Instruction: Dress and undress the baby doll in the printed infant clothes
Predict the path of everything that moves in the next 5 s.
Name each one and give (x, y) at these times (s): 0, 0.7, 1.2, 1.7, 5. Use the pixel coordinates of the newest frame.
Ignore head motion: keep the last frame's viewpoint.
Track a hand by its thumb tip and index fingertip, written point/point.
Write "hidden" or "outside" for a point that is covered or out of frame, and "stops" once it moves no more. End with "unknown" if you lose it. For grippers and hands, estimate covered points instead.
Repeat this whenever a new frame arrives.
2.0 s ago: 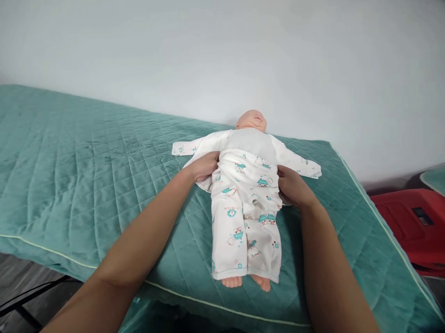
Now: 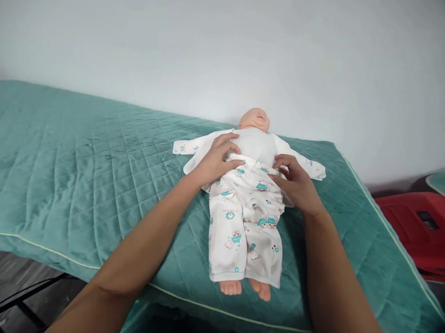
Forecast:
left hand: (241, 162)/(239, 156) (243, 138)/(237, 140) (238, 140)/(234, 140) (225, 143)/(220, 144) (222, 160)/(227, 162)
right hand: (269, 175)/(275, 170) (265, 150)/(271, 155) (276, 147)/(276, 153) (286, 151)/(285, 155) (272, 166)/(270, 168)

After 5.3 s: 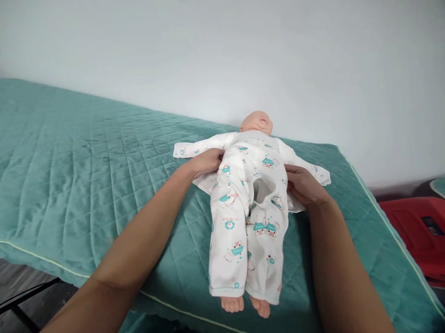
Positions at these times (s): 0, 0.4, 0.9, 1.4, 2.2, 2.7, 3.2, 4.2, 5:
left hand: (224, 167)/(232, 166) (227, 168)/(237, 163) (232, 167)/(239, 162) (239, 164)/(240, 162) (239, 157)/(244, 159) (239, 156)/(238, 158) (241, 153)/(242, 157) unknown
right hand: (274, 174)/(270, 171) (271, 175)/(267, 170) (269, 176)/(265, 173) (268, 174)/(263, 171) (266, 174)/(262, 172) (264, 175)/(263, 173) (267, 171)/(266, 174) (281, 160)/(280, 160) (270, 153)/(273, 162)

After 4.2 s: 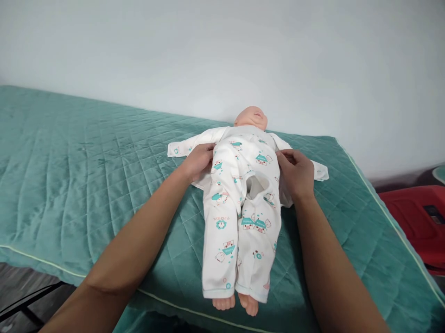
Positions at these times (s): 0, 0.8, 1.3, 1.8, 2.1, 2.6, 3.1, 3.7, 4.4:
white printed baby pants: (242, 213) (240, 214) (239, 208) (238, 204) (236, 205) (234, 209) (228, 220) (231, 215) (229, 235)
right hand: (276, 154)/(275, 154) (264, 147)/(268, 156) (264, 140)/(269, 144) (263, 158)/(257, 145) (250, 240)/(251, 209) (240, 299)/(222, 293) (225, 299)/(212, 305) (255, 300)/(257, 286) outside

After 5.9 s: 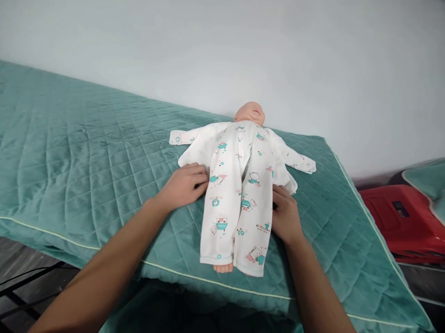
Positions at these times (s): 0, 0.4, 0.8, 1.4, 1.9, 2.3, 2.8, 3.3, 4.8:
white printed baby shirt: (204, 146) (205, 148) (208, 147) (225, 146) (237, 154) (243, 159) stops
left hand: (209, 179)/(206, 186) (193, 161)/(182, 155) (191, 157)/(189, 161) (202, 151)/(200, 161) (228, 141)/(232, 146) (244, 120)/(247, 121) (249, 118)/(248, 122) (251, 120)/(251, 123) (251, 129)/(252, 128)
right hand: (263, 199)/(259, 206) (293, 187)/(297, 184) (291, 183)/(295, 186) (261, 187)/(262, 192) (278, 139)/(277, 145) (262, 129)/(264, 131) (262, 125)/(261, 126) (261, 124)/(255, 119) (257, 127)/(255, 127)

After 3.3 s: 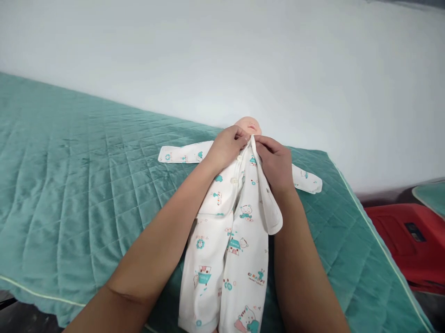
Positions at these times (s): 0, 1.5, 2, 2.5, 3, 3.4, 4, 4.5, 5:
left hand: (246, 138)/(246, 142) (246, 147)/(248, 147) (245, 147)/(246, 150) (247, 147)/(248, 152) (247, 142)/(247, 143) (245, 144)/(245, 143) (246, 148)/(246, 138) (240, 150)/(251, 140) (243, 143)/(252, 145)
right hand: (256, 143)/(250, 137) (253, 146)/(250, 145) (250, 148)/(249, 145) (250, 147)/(249, 143) (249, 150)/(249, 142) (247, 153)/(249, 144) (246, 155)/(249, 145) (246, 154)/(250, 144) (253, 149)/(251, 148)

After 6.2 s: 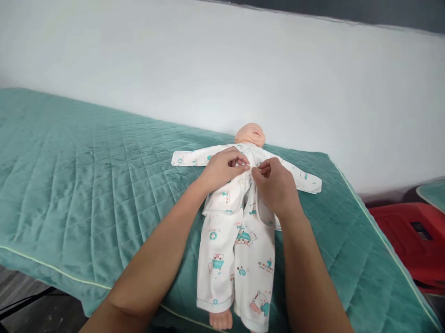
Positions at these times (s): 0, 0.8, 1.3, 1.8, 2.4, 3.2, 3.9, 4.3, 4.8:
left hand: (248, 166)/(248, 167) (253, 162)/(252, 165) (249, 165)/(250, 168) (249, 166)/(249, 167) (254, 167)/(253, 162) (245, 191)/(242, 187) (256, 182)/(245, 184) (259, 183)/(250, 186) (252, 184)/(247, 185)
right hand: (254, 169)/(260, 171) (253, 166)/(256, 169) (253, 169)/(254, 168) (250, 170)/(252, 167) (244, 175)/(250, 169) (251, 193)/(261, 198) (258, 178)/(262, 190) (254, 178)/(256, 190) (251, 179)/(251, 192)

